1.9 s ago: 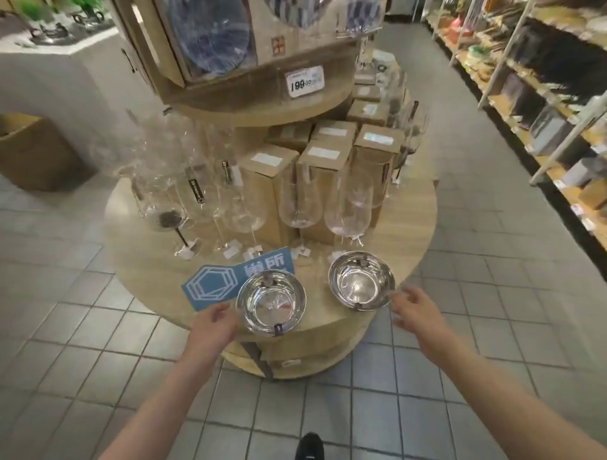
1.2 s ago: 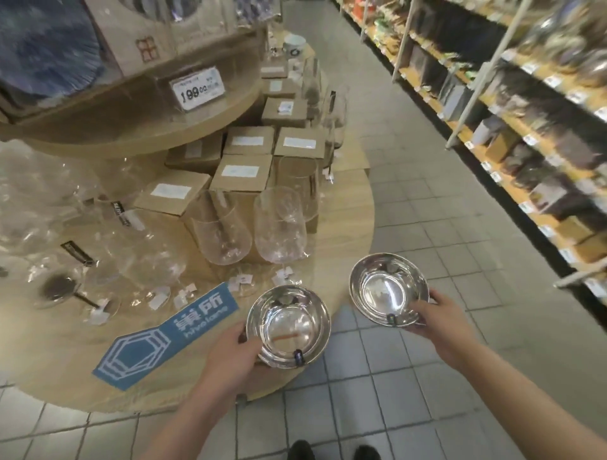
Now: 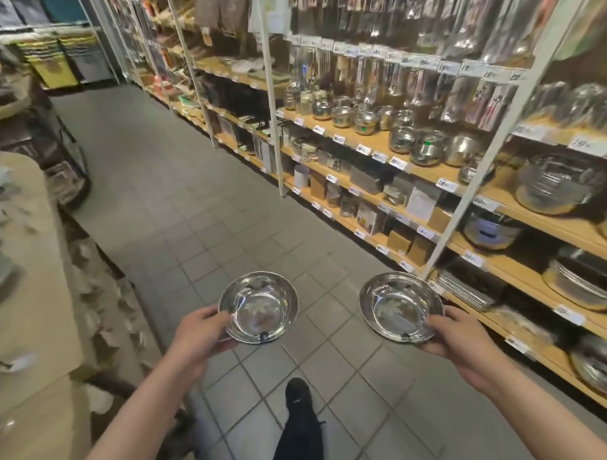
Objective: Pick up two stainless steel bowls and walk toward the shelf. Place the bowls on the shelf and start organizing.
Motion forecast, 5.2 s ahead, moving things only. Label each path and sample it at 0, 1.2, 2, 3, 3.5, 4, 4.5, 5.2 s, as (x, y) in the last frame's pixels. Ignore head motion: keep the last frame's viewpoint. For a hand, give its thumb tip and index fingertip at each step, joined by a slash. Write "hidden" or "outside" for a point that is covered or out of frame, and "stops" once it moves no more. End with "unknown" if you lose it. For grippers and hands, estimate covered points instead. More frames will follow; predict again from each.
wide-rimmed shiny steel bowl: (258, 307) (316, 133) (362, 131) hidden hidden hidden hidden hidden
wide-rimmed shiny steel bowl: (400, 307) (378, 133) (385, 117) (373, 130) (373, 132) (373, 134) (375, 135) (369, 126)
left hand: (233, 319)/(239, 315) (304, 133)/(307, 131) (354, 129)/(357, 129) (361, 126)/(361, 129) (362, 133)/(363, 129) (364, 134)/(363, 133) (365, 134)/(363, 137) (347, 116)/(345, 115)
right hand: (422, 323)/(418, 315) (387, 139)/(387, 137) (390, 120)/(391, 121) (379, 129)/(378, 133) (381, 136)/(375, 138) (379, 136)/(373, 140) (380, 136)/(377, 143) (375, 117)/(374, 120)

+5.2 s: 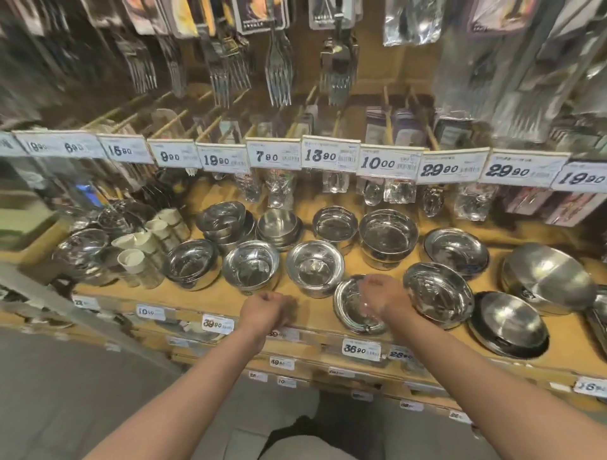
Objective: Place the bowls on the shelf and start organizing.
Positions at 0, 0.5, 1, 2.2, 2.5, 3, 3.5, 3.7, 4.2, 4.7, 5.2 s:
wide-rimmed shiny steel bowl: (315, 266) (318, 267) (361, 273) (367, 298) (365, 298) (362, 298) (362, 297) (368, 299) stops
left hand: (290, 300)/(286, 303) (271, 292)/(272, 288) (304, 291)/(305, 291) (337, 309)/(334, 300) (338, 308)/(331, 292) (331, 303)/(333, 297) (338, 300)/(334, 285) (342, 284)/(336, 280) (426, 296)/(416, 299) (423, 305)/(407, 301) (425, 307)/(413, 307)
right hand: (360, 283)/(357, 286) (332, 263)/(341, 261) (380, 284)/(381, 286) (399, 308)/(391, 320) (397, 308)/(392, 321) (389, 314)/(387, 326) (394, 307)/(390, 328) (434, 309)/(431, 334) (535, 321)/(526, 322) (551, 326)/(541, 326) (561, 322)/(554, 332)

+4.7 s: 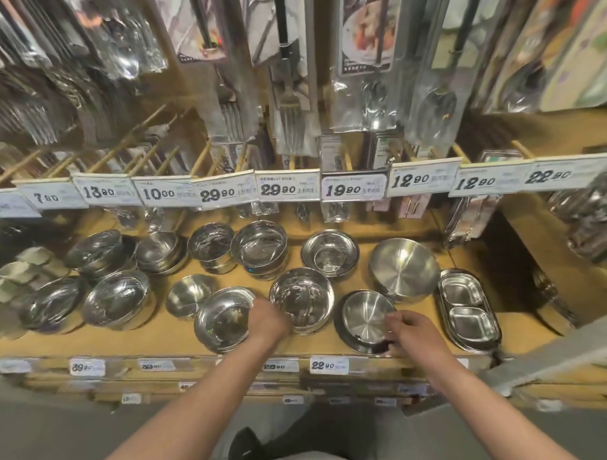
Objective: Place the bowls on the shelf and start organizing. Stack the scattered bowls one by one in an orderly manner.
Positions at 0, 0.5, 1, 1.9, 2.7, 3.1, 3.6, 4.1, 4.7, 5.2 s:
deep polished steel bowl: (302, 300) (303, 301) (263, 288) (196, 301) (185, 292) (256, 296) (303, 309) stops
wide-rimmed shiny steel bowl: hidden hidden (302, 303) (302, 303) (298, 305) (358, 286) (392, 286) (359, 285) (233, 298) (218, 306)
left hand: (284, 316)/(274, 313) (286, 317)/(278, 318) (252, 320)/(253, 313) (172, 321)/(178, 305) (156, 313)/(164, 285) (233, 307)/(238, 310) (288, 322)/(286, 310) (292, 327)/(285, 327) (199, 310)/(201, 307) (191, 302)/(196, 301)
right hand: (388, 319)/(382, 320) (397, 314)/(393, 324) (323, 303)/(323, 299) (231, 291)/(244, 288) (300, 325)/(313, 323) (363, 310)/(366, 304) (403, 318)/(405, 309) (369, 316)/(370, 304) (237, 320)/(248, 316) (228, 323)/(234, 312)

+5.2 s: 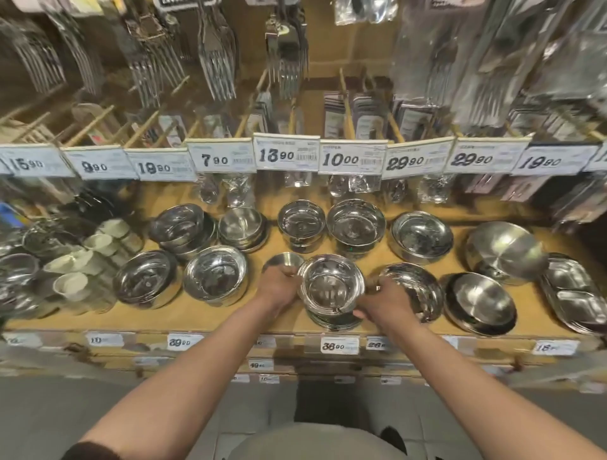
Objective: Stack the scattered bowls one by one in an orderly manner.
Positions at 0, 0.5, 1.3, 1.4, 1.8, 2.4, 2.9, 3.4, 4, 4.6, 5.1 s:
small brushed steel bowl: (482, 301) (482, 301) (482, 301) (482, 301) (482, 301) (483, 298) (482, 303) (459, 281) (497, 312) (494, 309) (494, 300)
wide-rimmed shiny steel bowl: (479, 308) (479, 308) (479, 308) (479, 308) (479, 308) (479, 308) (479, 308) (519, 321) outside outside (603, 270)
left hand: (302, 279)/(305, 278) (308, 293)/(316, 272) (389, 266)/(391, 265) (402, 270)/(407, 270) (462, 300)/(462, 302) (471, 305)/(459, 285) (458, 306)/(451, 277) (454, 295)/(439, 270) (495, 308)/(474, 293) (483, 308)/(469, 292) (483, 294)/(463, 286)
right hand: (353, 301)/(359, 289) (363, 312)/(366, 311) (513, 299)/(523, 298) (516, 298)/(528, 300) (533, 277)/(539, 285) (528, 273)/(526, 279) (508, 316)/(498, 308) (544, 330)/(534, 316) outside outside outside

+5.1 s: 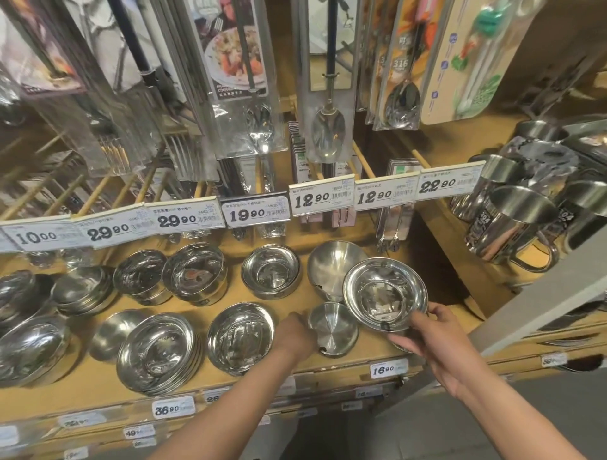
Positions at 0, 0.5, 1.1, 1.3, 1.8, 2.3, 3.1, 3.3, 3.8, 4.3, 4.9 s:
small brushed steel bowl: (119, 335) (119, 335) (119, 335) (119, 335) (119, 335) (117, 334) (113, 312) (124, 308) (238, 323) (333, 318) (335, 322)
wide-rimmed shiny steel bowl: (385, 294) (278, 304) (149, 345) (148, 339) (156, 346) stops
left hand: (310, 327)/(301, 319) (216, 332)/(225, 334) (105, 376)/(105, 368) (105, 358)/(108, 356) (119, 359)/(126, 351) (99, 351)/(100, 364) (87, 327)/(87, 337) (90, 325)/(92, 329) (208, 324)/(211, 328) (312, 313)/(315, 308) (316, 325)/(317, 327)
right hand: (399, 316)/(406, 302) (290, 324)/(286, 308) (164, 356)/(181, 341) (176, 346)/(181, 329) (176, 359)/(190, 338) (179, 346)/(185, 342) (170, 333)/(162, 329) (152, 330)/(146, 322) (254, 334)/(254, 321) (348, 336)/(355, 326) (352, 323)/(353, 317)

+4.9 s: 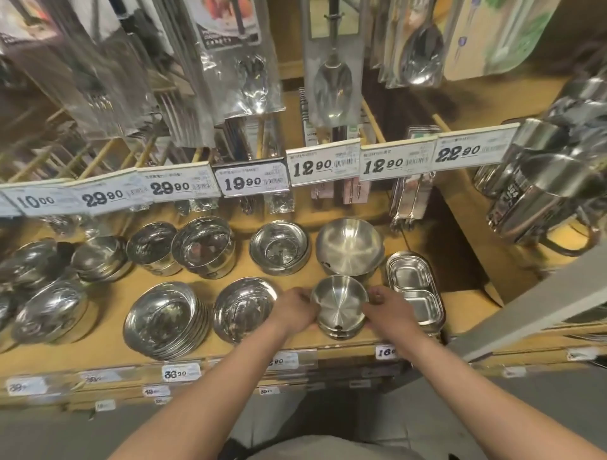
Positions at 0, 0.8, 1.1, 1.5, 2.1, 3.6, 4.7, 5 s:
deep polished steel bowl: (247, 310) (247, 310) (247, 310) (247, 310) (266, 310) (282, 328) stops
deep polished steel bowl: (204, 247) (204, 247) (204, 247) (204, 247) (204, 247) (212, 252) (259, 298) (263, 301)
left hand: (320, 304)/(321, 306) (314, 297)/(314, 305) (246, 306)/(251, 313) (198, 353)/(202, 352) (234, 331)/(232, 317) (120, 270)/(121, 266) (226, 301)/(228, 308) (229, 296)/(234, 304)
right hand: (358, 304)/(359, 297) (360, 294)/(366, 287) (329, 292)/(326, 285) (271, 315)/(275, 312) (273, 334)/(280, 332) (224, 255)/(233, 247) (282, 294)/(288, 286) (290, 302)/(297, 291)

